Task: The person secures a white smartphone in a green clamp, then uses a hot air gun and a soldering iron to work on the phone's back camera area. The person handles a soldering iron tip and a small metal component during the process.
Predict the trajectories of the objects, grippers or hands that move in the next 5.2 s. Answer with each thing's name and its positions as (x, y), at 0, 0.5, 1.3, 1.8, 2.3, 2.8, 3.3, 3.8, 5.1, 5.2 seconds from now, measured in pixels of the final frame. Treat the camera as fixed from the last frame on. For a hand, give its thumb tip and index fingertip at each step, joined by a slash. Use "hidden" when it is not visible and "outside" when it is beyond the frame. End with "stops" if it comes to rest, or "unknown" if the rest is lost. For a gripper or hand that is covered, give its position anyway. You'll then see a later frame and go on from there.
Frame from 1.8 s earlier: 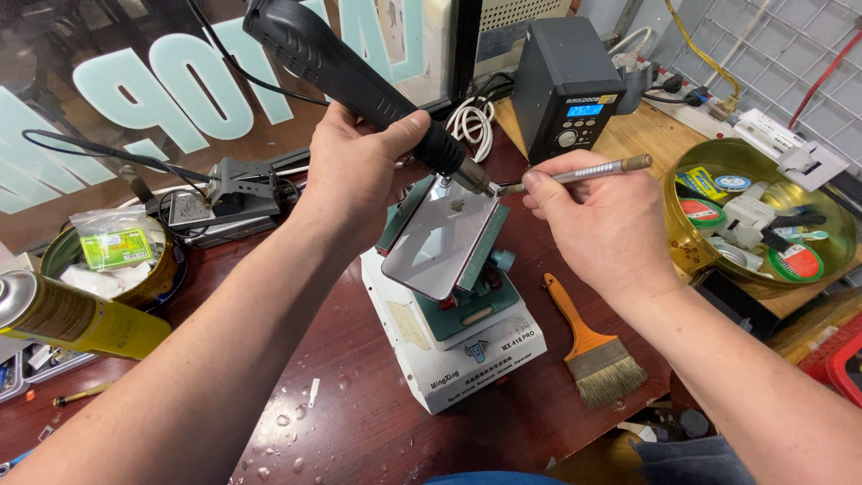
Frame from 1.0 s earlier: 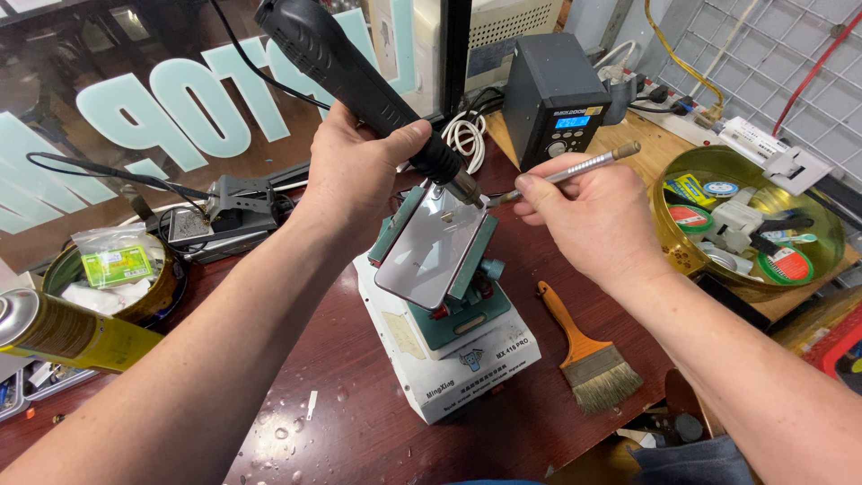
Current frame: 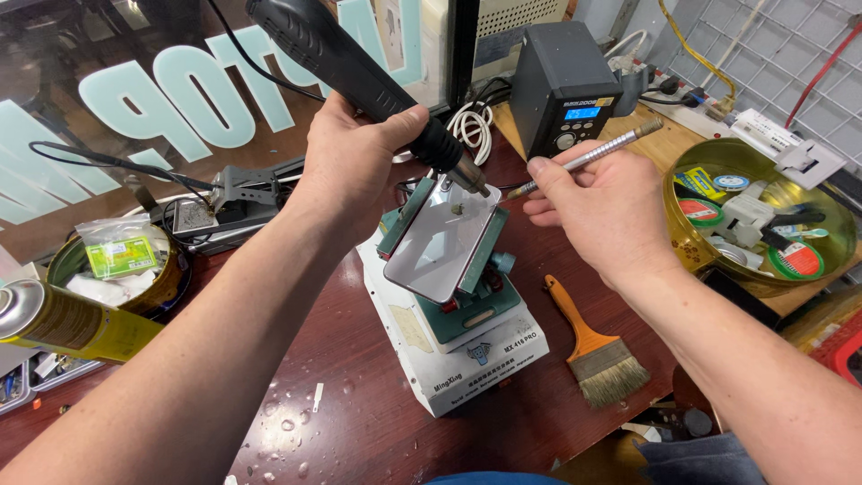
black hot air gun: (357, 75) (371, 76) (379, 78) (371, 68) (371, 69) (376, 63) (380, 66) (381, 68) (311, 104) (315, 113)
silver precision knife: (580, 162) (581, 169) (571, 163) (573, 162) (575, 169) (577, 172) (582, 179) (578, 182) (534, 243) (528, 241)
left hand: (419, 108)/(402, 93) (427, 111)/(408, 92) (436, 116)/(412, 92) (430, 107)/(406, 91) (431, 107)/(408, 89) (440, 108)/(418, 86) (439, 114)/(416, 90) (441, 112)/(420, 92) (358, 125)/(355, 126) (363, 138)/(357, 134)
right hand: (537, 165)/(537, 174) (543, 169)/(541, 172) (533, 171)/(532, 174) (535, 170)/(532, 174) (538, 174)/(534, 176) (538, 179)/(537, 178) (543, 179)/(540, 181) (540, 183)/(537, 183) (516, 256)/(503, 245) (506, 259)/(497, 254)

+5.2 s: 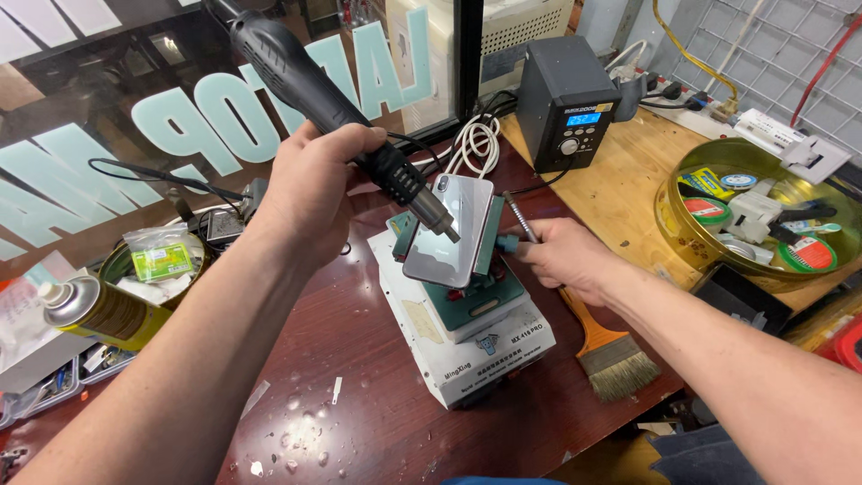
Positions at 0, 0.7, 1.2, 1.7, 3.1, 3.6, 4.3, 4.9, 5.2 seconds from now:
black hot air gun: (330, 112) (337, 129) (328, 103) (325, 103) (360, 90) (360, 95) (378, 90) (379, 81) (382, 79)
silver precision knife: (528, 232) (562, 256) (646, 147) (532, 170) (588, 114) (569, 157) (559, 133) (556, 124) (556, 123)
left hand: (371, 132)/(367, 130) (382, 151)/(372, 145) (378, 110)/(361, 113) (370, 108)/(359, 110) (416, 115)/(392, 104) (418, 119)/(394, 112) (427, 116)/(410, 103) (431, 112)/(411, 99) (434, 110)/(415, 100)
right hand: (508, 249)/(499, 245) (535, 271)/(559, 278) (657, 109)/(610, 151) (502, 185)/(514, 199) (563, 117)/(559, 130) (540, 152)/(539, 157) (527, 140)/(529, 148) stops

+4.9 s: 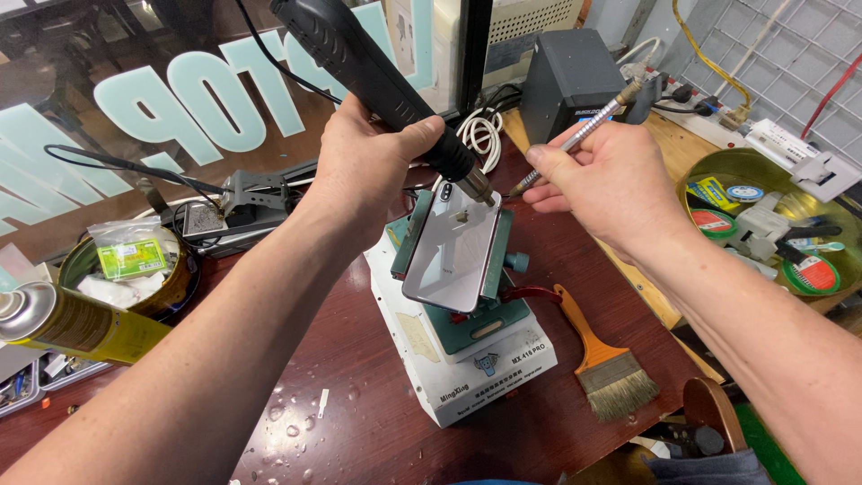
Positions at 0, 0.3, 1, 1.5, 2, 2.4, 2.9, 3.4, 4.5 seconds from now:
black hot air gun: (377, 84) (380, 82) (380, 82) (387, 74) (382, 76) (384, 77) (384, 76) (362, 63) (367, 89)
silver precision knife: (572, 141) (572, 140) (571, 145) (575, 149) (578, 157) (581, 162) (578, 166) (549, 171) (584, 190)
left hand: (435, 123)/(412, 106) (438, 120)/(417, 106) (438, 118)/(417, 105) (443, 115)/(420, 99) (441, 114)/(420, 97) (440, 116)/(420, 98) (443, 113)/(423, 101) (414, 102)/(395, 88) (420, 119)/(404, 107)
right hand: (535, 150)/(538, 159) (536, 151)/(540, 160) (534, 151)/(534, 157) (541, 154)/(537, 158) (546, 163)/(539, 163) (545, 163)/(542, 171) (544, 166)/(540, 171) (522, 165)/(515, 166) (553, 185)/(543, 187)

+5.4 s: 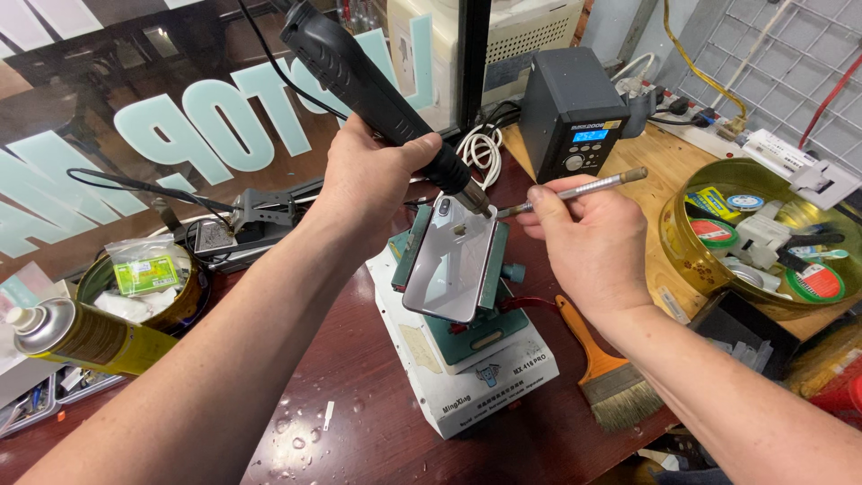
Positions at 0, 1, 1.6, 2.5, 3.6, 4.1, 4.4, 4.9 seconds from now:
black hot air gun: (380, 105) (384, 102) (384, 96) (416, 80) (422, 77) (386, 74) (373, 81) (361, 104)
silver precision knife: (570, 194) (558, 196) (552, 197) (561, 196) (565, 192) (600, 174) (583, 187) (594, 172)
left hand: (433, 137)/(413, 123) (438, 137)/(417, 123) (435, 140)/(412, 122) (461, 131)/(438, 105) (468, 132)/(443, 100) (443, 124)/(418, 95) (429, 125)/(403, 104) (403, 124)/(387, 113)
right hand: (535, 192)/(532, 194) (525, 200)/(527, 199) (520, 203)/(522, 203) (530, 197)/(533, 195) (536, 191)/(530, 193) (565, 171)/(556, 168) (556, 182)/(547, 183) (567, 165)/(557, 171)

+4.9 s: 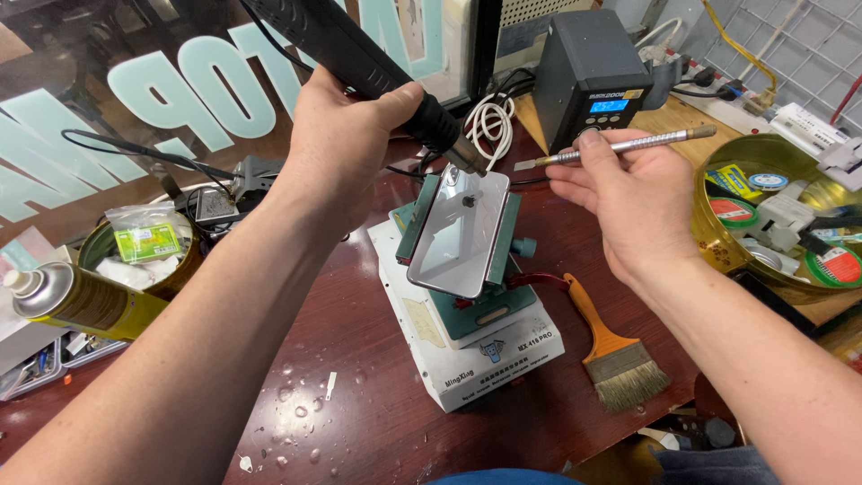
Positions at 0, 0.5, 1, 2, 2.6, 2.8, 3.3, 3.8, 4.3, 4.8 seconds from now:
black hot air gun: (364, 65) (354, 70) (347, 87) (347, 99) (358, 103) (365, 94) (381, 86) (384, 86) (410, 80) (422, 71)
silver precision knife: (616, 148) (621, 159) (646, 164) (603, 139) (592, 130) (593, 136) (609, 147) (602, 133) (582, 108) (588, 108)
left hand: (410, 89)/(393, 77) (400, 89)/(388, 82) (393, 96)/(377, 103) (382, 100)/(367, 102) (392, 106)/(382, 111) (402, 100)/(390, 101) (412, 91)/(397, 87) (414, 86)/(399, 82) (432, 72)/(412, 64) (447, 75)/(425, 55)
right hand: (586, 140)/(575, 146) (596, 145)/(585, 152) (632, 144)/(615, 158) (566, 139)/(559, 151) (552, 134)/(550, 147) (552, 139)/(550, 151) (579, 136)/(570, 154) (562, 133)/(559, 147) (544, 121)/(544, 136) (544, 123)/(545, 137)

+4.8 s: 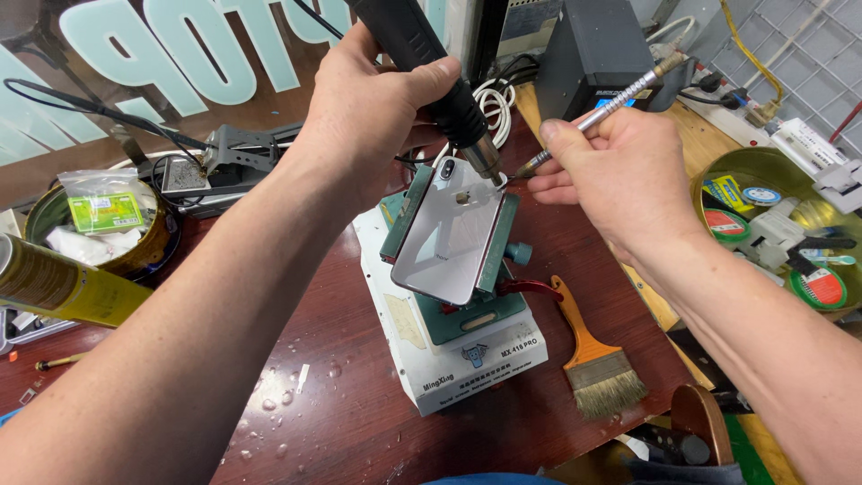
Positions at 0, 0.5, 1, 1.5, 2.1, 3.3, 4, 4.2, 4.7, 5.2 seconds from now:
black hot air gun: (422, 59) (412, 56) (414, 54) (416, 54) (413, 48) (387, 34) (368, 18) (367, 20) (353, 22) (358, 28)
silver precision knife: (597, 119) (595, 141) (604, 155) (605, 164) (605, 172) (597, 198) (589, 217) (583, 220) (578, 221) (572, 218)
left hand: (449, 66)/(427, 40) (446, 68)/(422, 44) (449, 70)/(424, 43) (448, 72)/(424, 46) (447, 63)/(425, 37) (431, 67)/(413, 45) (425, 56)/(404, 40) (420, 59)/(402, 45) (416, 64)/(397, 53) (415, 67)/(396, 57)
right hand: (549, 129)/(547, 145) (558, 143)/(550, 152) (567, 153)/(559, 155) (572, 160)/(560, 163) (574, 167)/(559, 168) (583, 185)/(563, 188) (580, 202)/(564, 203) (577, 206)/(564, 208) (578, 208)/(564, 212) (576, 203)/(557, 208)

